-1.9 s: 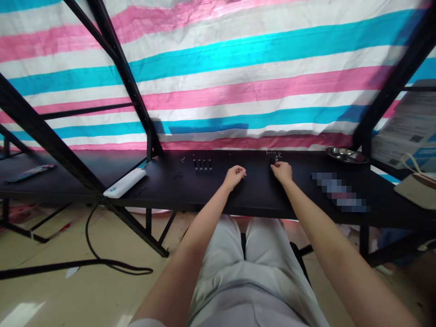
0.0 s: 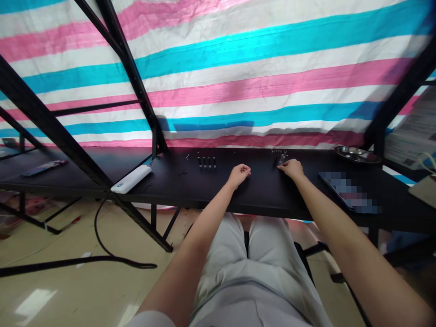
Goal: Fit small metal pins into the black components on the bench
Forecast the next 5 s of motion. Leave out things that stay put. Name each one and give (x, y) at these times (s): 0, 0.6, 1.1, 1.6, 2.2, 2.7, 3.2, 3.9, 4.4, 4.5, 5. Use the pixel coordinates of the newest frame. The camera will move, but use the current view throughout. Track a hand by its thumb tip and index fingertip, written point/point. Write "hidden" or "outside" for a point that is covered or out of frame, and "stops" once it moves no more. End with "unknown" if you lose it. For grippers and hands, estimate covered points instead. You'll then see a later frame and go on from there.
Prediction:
small black component with metal tip: (215, 163) (215, 163) (215, 163) (215, 163) (215, 163) (212, 168) (233, 167) (250, 165) stops
left hand: (250, 171)/(250, 171) (250, 170)/(250, 171) (239, 159)/(241, 156) (216, 162)/(218, 155) (216, 161)/(218, 158) (211, 170)/(206, 170) (229, 169)/(227, 169) (244, 168)/(245, 166) (248, 168)/(249, 167) (248, 169)/(249, 167) (246, 167)/(247, 170)
right hand: (278, 167)/(283, 166) (264, 171)/(262, 170) (255, 172)/(256, 175) (256, 172)/(257, 177) (256, 172)/(257, 177) (255, 173)/(257, 177) (256, 172)/(256, 176) (257, 164)/(256, 166) (259, 164)/(258, 170) stops

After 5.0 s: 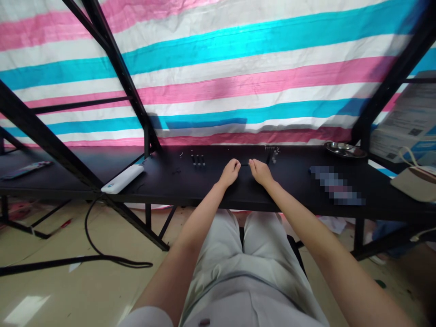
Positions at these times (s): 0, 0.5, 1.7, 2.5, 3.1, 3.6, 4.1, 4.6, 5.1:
small black component with metal tip: (245, 164) (242, 165) (239, 166) (241, 168) (243, 170) (259, 161) (268, 162) (268, 160) (272, 162)
right hand: (250, 161)/(249, 168) (248, 163)/(248, 168) (245, 168)/(243, 166) (244, 170)/(242, 169) (244, 171)/(243, 171) (259, 163)/(259, 163) (268, 162)/(269, 163) (267, 162)/(268, 164) (270, 164)/(273, 166)

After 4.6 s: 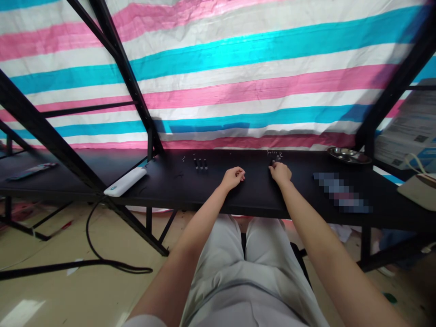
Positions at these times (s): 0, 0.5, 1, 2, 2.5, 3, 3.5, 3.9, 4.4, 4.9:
small black component with metal tip: (206, 163) (206, 163) (206, 163) (206, 163) (206, 163) (206, 163) (205, 164) (206, 164) (228, 163) (244, 169)
left hand: (244, 173)/(245, 175) (245, 173)/(245, 175) (245, 173)/(245, 175) (246, 177)/(247, 179) (226, 165)/(229, 162) (203, 165)/(208, 157) (205, 166)/(207, 162) (205, 165)/(207, 163) (227, 162)/(228, 162) (240, 169)/(241, 168)
right hand: (270, 167)/(271, 169) (273, 169)/(276, 171) (275, 170)/(280, 170) (263, 173)/(265, 174) (253, 177)/(254, 178) stops

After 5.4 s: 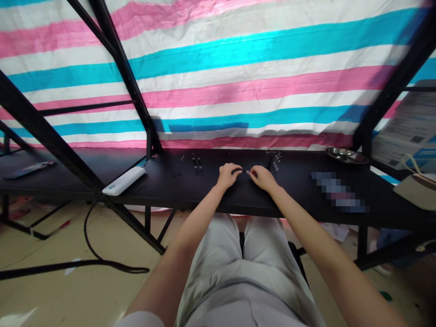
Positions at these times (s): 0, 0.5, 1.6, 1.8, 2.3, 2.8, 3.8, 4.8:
small black component with metal tip: (245, 171) (244, 170) (244, 170) (244, 170) (243, 169) (245, 169) (243, 171) (269, 166)
right hand: (250, 174)/(251, 175) (248, 174)/(249, 174) (248, 173)/(249, 174) (248, 172)/(249, 174) (248, 171)/(249, 173) (252, 169)/(252, 170) (248, 173)/(248, 172) (267, 169)/(268, 171)

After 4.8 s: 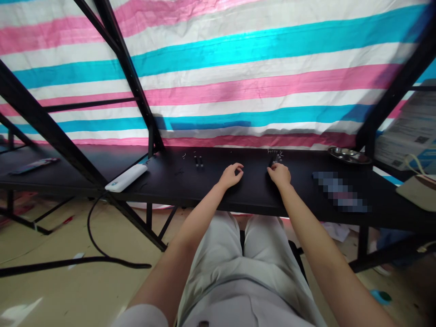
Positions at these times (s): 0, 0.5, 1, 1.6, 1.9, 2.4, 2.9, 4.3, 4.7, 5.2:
small black component with metal tip: (270, 165) (271, 165) (272, 167) (276, 169) (276, 168) (276, 168) hidden (279, 169) stops
left hand: (241, 173)/(243, 168) (242, 173)/(244, 169) (241, 174)/(243, 168) (241, 174)/(244, 169) (241, 174)/(243, 169) (241, 174)/(243, 169) (241, 174)/(243, 170) (198, 157)/(203, 154) (198, 161)/(203, 159) (204, 161)/(206, 164)
right hand: (268, 168)/(269, 170) (269, 168)/(270, 169) (269, 169)/(271, 171) (275, 171)/(280, 171) (274, 171)/(280, 171) (274, 170)/(281, 171) (281, 163)/(287, 161) (256, 174)/(259, 178) stops

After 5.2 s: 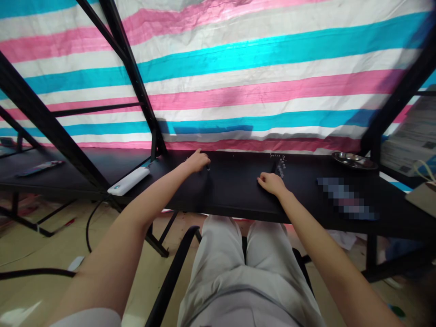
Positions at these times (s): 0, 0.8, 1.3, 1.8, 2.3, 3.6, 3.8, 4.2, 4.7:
small black component with metal tip: (208, 167) (248, 171) (249, 173) (249, 173) (249, 173) (247, 174) (248, 173) (248, 173) (250, 178)
left hand: (206, 165)/(209, 168) (242, 171)/(245, 170) (244, 174)/(246, 171) (244, 174)/(246, 171) (244, 174)/(246, 172) (241, 168)/(242, 177) (240, 168)/(241, 177) (241, 169)/(241, 175) (248, 178)/(252, 177)
right hand: (259, 179)/(262, 183) (258, 178)/(260, 178) (255, 177)/(253, 174) (255, 176)/(254, 173) (255, 176)/(254, 174) (254, 176)/(252, 174) (255, 176)/(254, 173) (255, 177)/(255, 175) (252, 180)/(251, 177)

